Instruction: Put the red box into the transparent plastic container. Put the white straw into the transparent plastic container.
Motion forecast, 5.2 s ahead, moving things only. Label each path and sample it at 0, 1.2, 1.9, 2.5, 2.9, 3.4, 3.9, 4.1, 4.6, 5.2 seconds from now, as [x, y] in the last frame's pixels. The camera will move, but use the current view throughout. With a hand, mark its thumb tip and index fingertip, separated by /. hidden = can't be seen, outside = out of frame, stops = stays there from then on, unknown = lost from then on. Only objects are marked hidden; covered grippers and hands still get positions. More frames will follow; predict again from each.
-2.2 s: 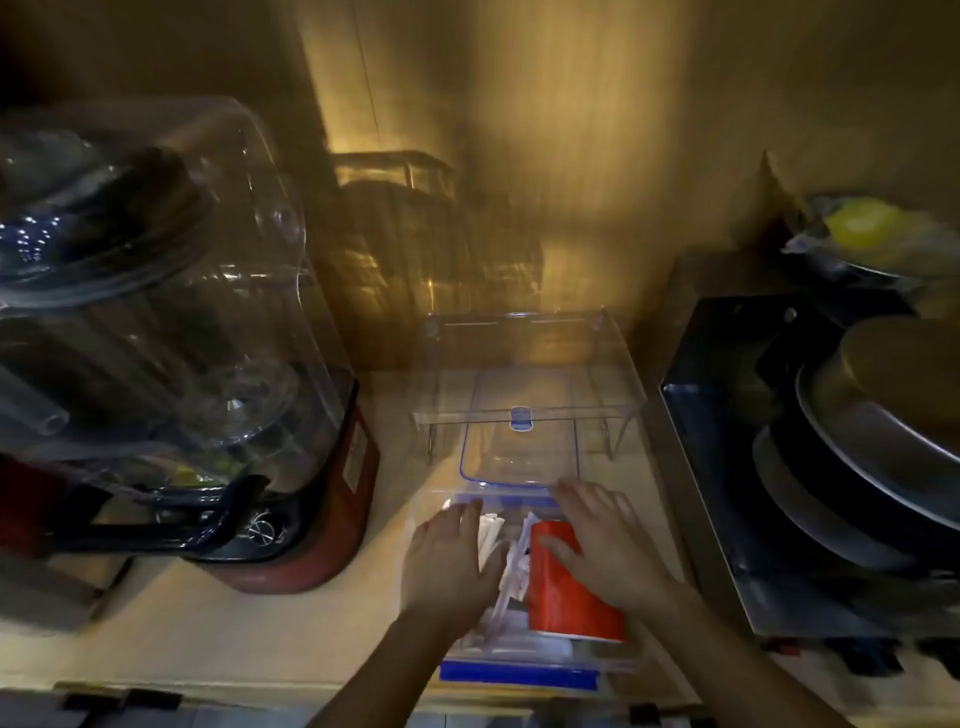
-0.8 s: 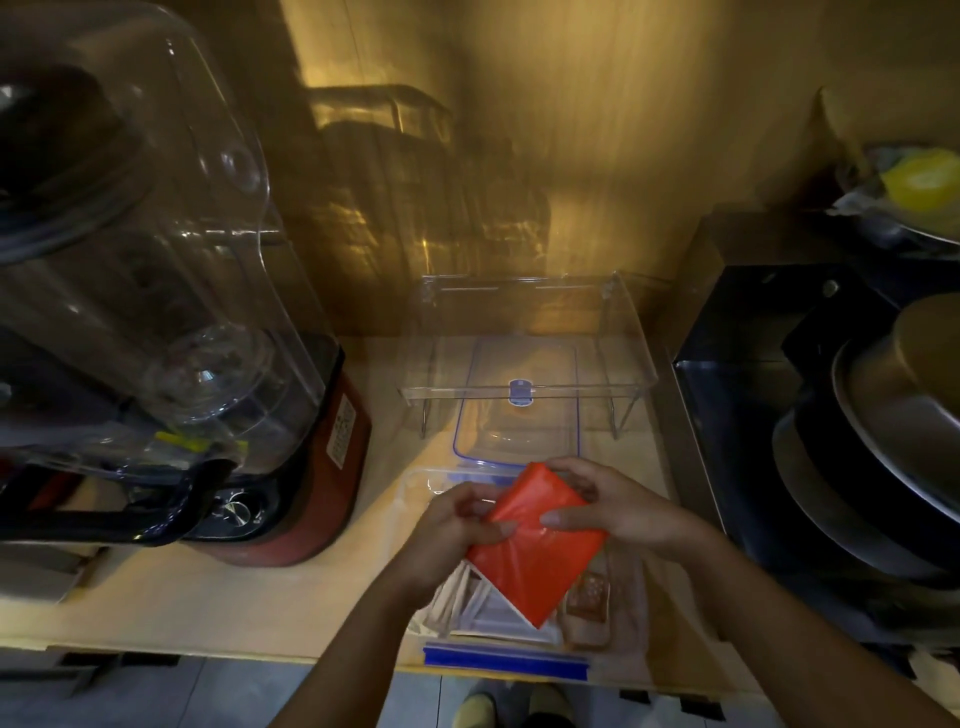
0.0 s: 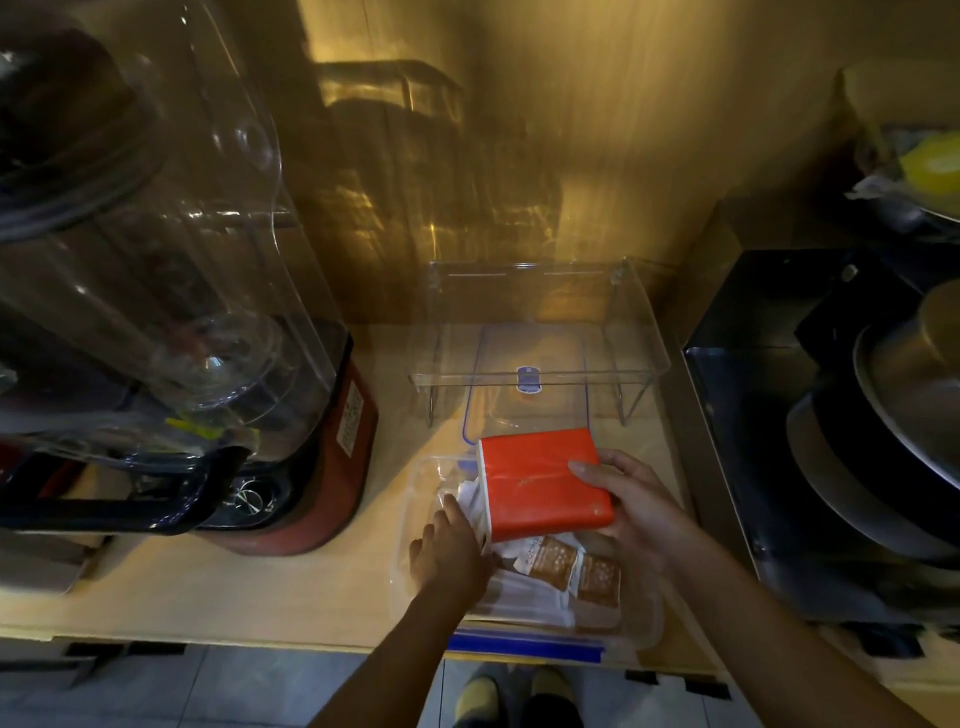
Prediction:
red box: [545, 482] [510, 471] [484, 478] [473, 504] [474, 514] stops
bunch of white wrapped straws: [468, 525] [501, 591] [506, 595] [513, 602] stops
small round white container: [513, 535] [513, 535] [513, 535] [513, 535] [513, 535] [527, 558] [528, 565] [533, 569] [557, 573] [564, 574]
small white square box: [557, 496] [557, 496] [557, 496] [557, 496] [557, 496] [557, 496] [557, 496] [557, 496] [568, 503] [590, 505]
left hand: [501, 546]/[444, 489] [542, 602]/[545, 582] [561, 566]/[549, 529] [519, 586]/[518, 585] [467, 528]/[474, 477] [490, 548]/[480, 478] [480, 545]/[482, 478] stops
right hand: [569, 470]/[569, 450] [550, 464]/[543, 460] [527, 472]/[522, 472] [514, 515]/[516, 483] [514, 503]/[514, 494] [534, 538]/[530, 548] [506, 556]/[497, 517] [504, 557]/[510, 521] [565, 573]/[545, 569] [544, 553]/[541, 547]

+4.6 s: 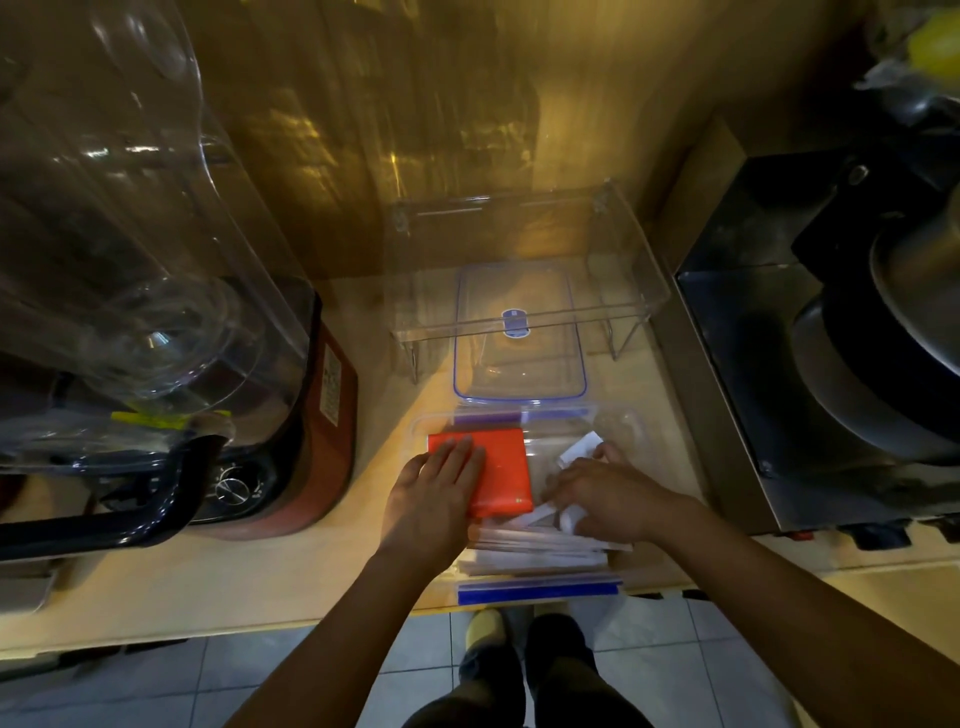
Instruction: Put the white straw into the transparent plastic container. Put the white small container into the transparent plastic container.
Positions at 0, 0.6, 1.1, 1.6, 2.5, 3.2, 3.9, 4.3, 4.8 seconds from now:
small round white container: [571, 518] [576, 517] [580, 516] [570, 505] [554, 488] stops
left hand: [485, 504]/[481, 435] [480, 502]/[479, 436] [472, 464]/[480, 456] [518, 530]/[541, 499] [529, 546]/[541, 532] [523, 548]/[530, 523] [514, 547]/[518, 530] [493, 514]/[491, 517] [506, 534]/[498, 550]
right hand: [574, 514]/[553, 513] [551, 497]/[545, 491] [574, 488]/[562, 493] [552, 539]/[552, 536] [560, 502]/[552, 462] [569, 536]/[560, 531] [569, 535]/[563, 543] [580, 497]/[582, 485] [542, 539]/[545, 528]

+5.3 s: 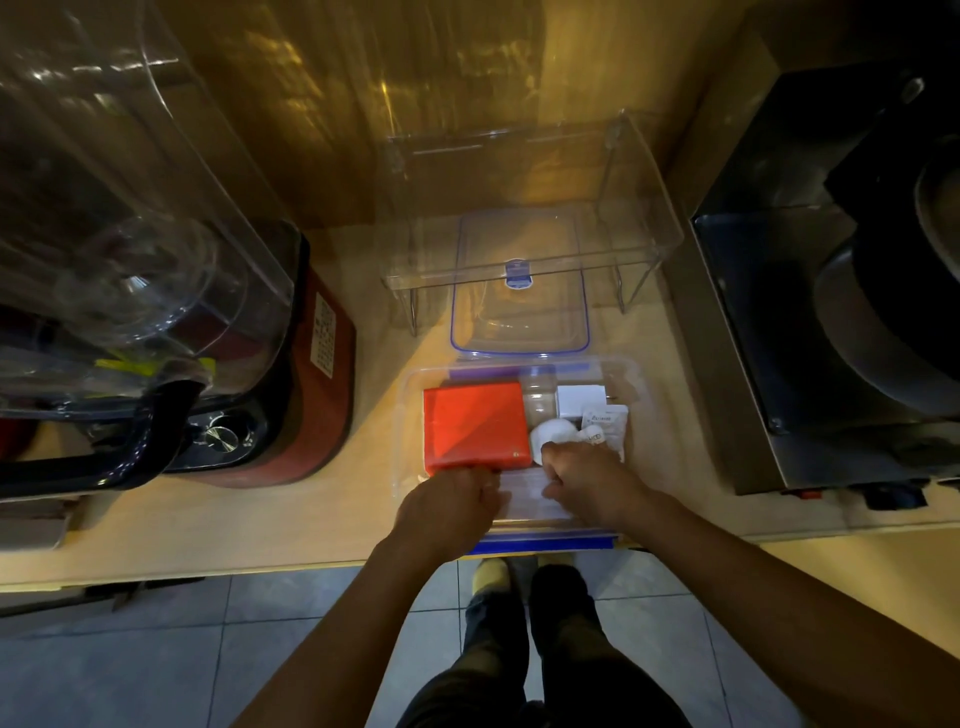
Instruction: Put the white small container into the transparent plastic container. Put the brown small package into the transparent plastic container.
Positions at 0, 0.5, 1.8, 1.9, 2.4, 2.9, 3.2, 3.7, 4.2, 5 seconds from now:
small white square box: [581, 401] [581, 401] [546, 400] stops
small brown and white packet: [590, 471] [590, 473] [590, 473] [590, 473] [590, 473] [590, 473] [590, 473] [590, 473] [592, 469] [569, 419]
left hand: [501, 490]/[498, 499] [525, 442]/[526, 435] [515, 452]/[515, 382] [514, 452]/[517, 385] [514, 451]/[517, 384] [516, 452]/[517, 385] [515, 452]/[516, 385] [518, 459]/[516, 388] [516, 460]/[516, 388] [584, 449]/[567, 438]
right hand: [541, 483]/[549, 475] [572, 423]/[573, 423] [574, 401]/[569, 404] [563, 401]/[566, 407] [560, 414]/[571, 405] [551, 450]/[566, 410] [550, 450]/[564, 415] [581, 471]/[575, 454] [587, 465]/[576, 436] [582, 431]/[582, 423]

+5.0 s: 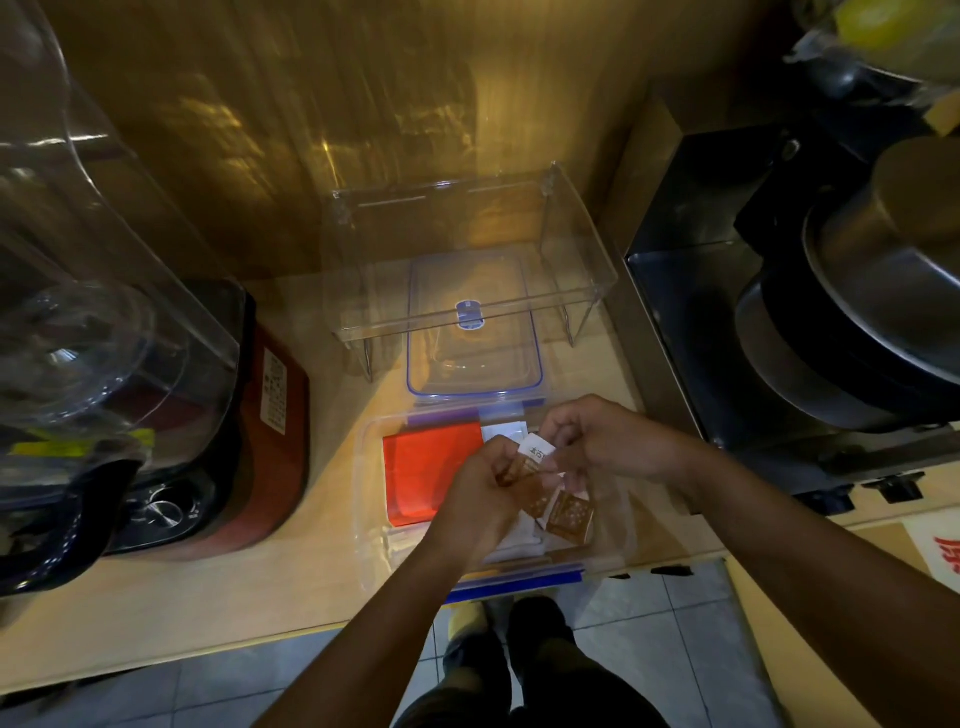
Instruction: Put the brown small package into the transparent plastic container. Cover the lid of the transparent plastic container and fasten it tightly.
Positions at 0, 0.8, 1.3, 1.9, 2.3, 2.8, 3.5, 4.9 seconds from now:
small brown and white packet: [525, 461] [478, 474] [515, 476] [513, 499] [509, 487] [493, 457] [500, 449] [580, 501]
small brown and white packet: [569, 515] [552, 518] [518, 463] [514, 496] [510, 484] [494, 453] [501, 446] [582, 499]
small brown and white packet: [555, 462] [555, 462] [555, 462] [559, 475] [562, 481] [518, 432] [528, 412] [590, 496]
left hand: [544, 486]/[526, 477] [464, 452]/[471, 465] [490, 438]/[511, 458] [497, 478]/[507, 484] [494, 464]/[508, 472] [474, 441]/[484, 451] [468, 435]/[491, 452] [557, 480]/[566, 497]
right hand: [540, 468]/[539, 460] [546, 517]/[537, 485] [525, 452]/[533, 454] [543, 470]/[533, 441] [547, 465]/[534, 459] [521, 426]/[530, 434] [539, 423]/[539, 418] [565, 463]/[558, 471]

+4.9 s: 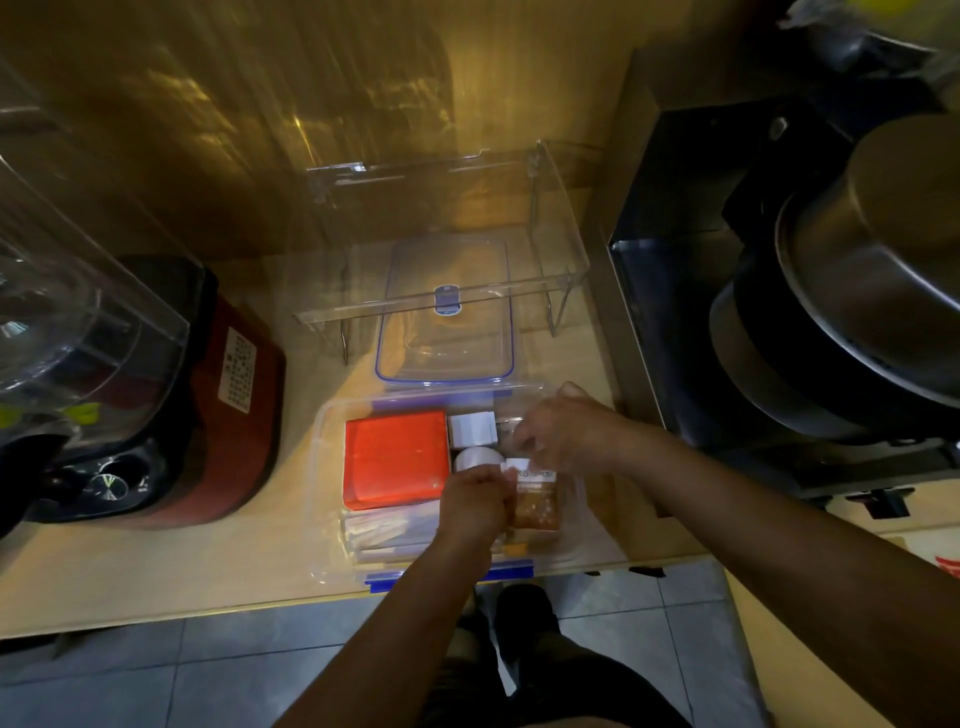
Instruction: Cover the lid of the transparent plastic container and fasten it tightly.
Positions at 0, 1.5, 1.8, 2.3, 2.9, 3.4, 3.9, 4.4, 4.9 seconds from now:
small brown and white packet: [533, 497] [537, 518] [537, 516] [531, 510] stops
small brown and white packet: [534, 495] [538, 517] stops
small brown and white packet: [533, 494] [537, 517] [537, 515] stops
clear lid with blue rim: [447, 305] [447, 305] [447, 305] [447, 305] [446, 304] [440, 291] [447, 301] [472, 354] [478, 393]
left hand: [517, 473]/[519, 492] [522, 523]/[512, 504] [528, 525]/[513, 505] [475, 430]/[471, 443] [382, 343]/[354, 349] [384, 342]/[376, 352] [368, 317]/[387, 326] [425, 377]/[432, 376] [322, 365]/[359, 385]
right hand: [525, 456]/[518, 465] [539, 498]/[519, 473] [538, 487]/[523, 469] [494, 432]/[498, 425] [499, 348]/[513, 349] [494, 333]/[506, 333] [532, 332]/[524, 322] [572, 347]/[558, 340] [571, 359]/[562, 331]

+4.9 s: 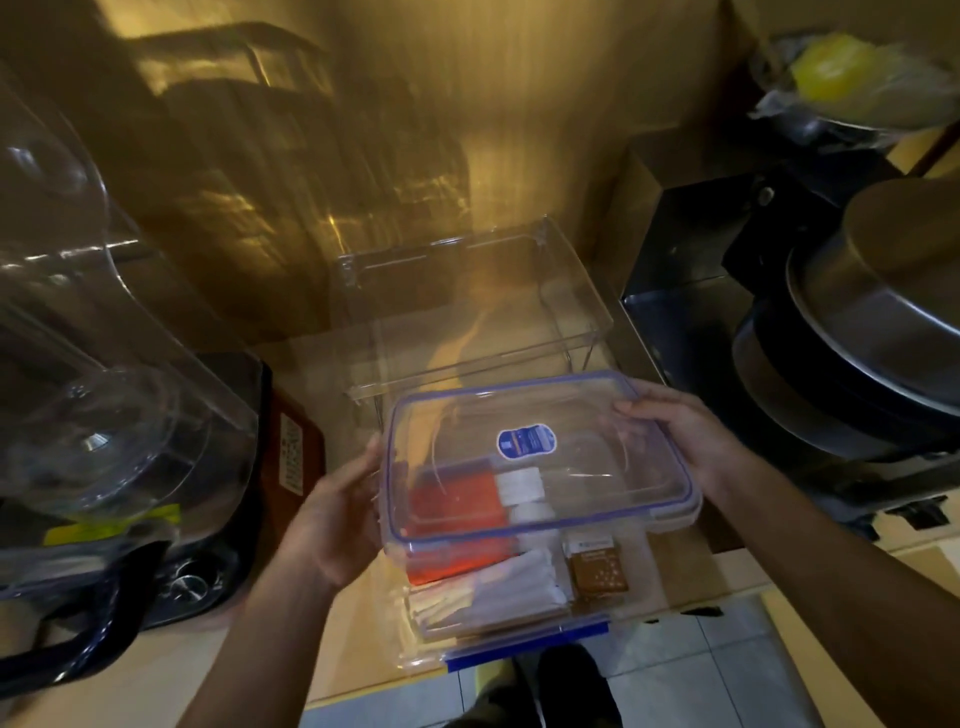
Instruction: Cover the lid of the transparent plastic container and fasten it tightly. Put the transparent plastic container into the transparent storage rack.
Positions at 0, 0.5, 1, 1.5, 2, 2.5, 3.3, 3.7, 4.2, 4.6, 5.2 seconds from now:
red box: [458, 525] [458, 525] [458, 525] [444, 462] [448, 478] stops
bunch of white wrapped straws: [487, 593] [487, 593] [487, 593] [463, 520] [476, 526] stops
small round white container: [533, 524] [533, 524] [533, 524] [518, 463] [522, 485] stops
small white square box: [519, 485] [519, 485] [519, 485] [505, 427] [508, 449] stops
small brown and white packet: [595, 567] [595, 567] [595, 567] [566, 491] [569, 514] stops
small brown and white packet: [595, 567] [595, 567] [595, 567] [566, 491] [569, 514] stops
clear lid with blue rim: [530, 450] [515, 510] [507, 526] [494, 456] [494, 458] [494, 460] [500, 488] stops
clear plastic container with blue clips: [514, 548] [514, 548] [514, 548] [498, 477] [498, 478] [501, 500] stops
left hand: [389, 441]/[419, 456] [404, 488]/[400, 475] [400, 507]/[398, 478] [392, 428]/[380, 419] [398, 468]/[373, 432] [458, 457]/[413, 406] [457, 489]/[415, 432] [458, 488]/[420, 431] [511, 597]/[509, 537] [453, 619]/[498, 527] [510, 603]/[516, 549]
right hand: [616, 409]/[600, 383] [592, 450]/[596, 398] [579, 476]/[585, 428] [566, 406]/[581, 385] [579, 417]/[575, 400] [551, 419]/[562, 367] [497, 401]/[531, 412] [508, 423]/[508, 398] [508, 421]/[512, 393] [508, 420]/[511, 393] [509, 423]/[512, 402]

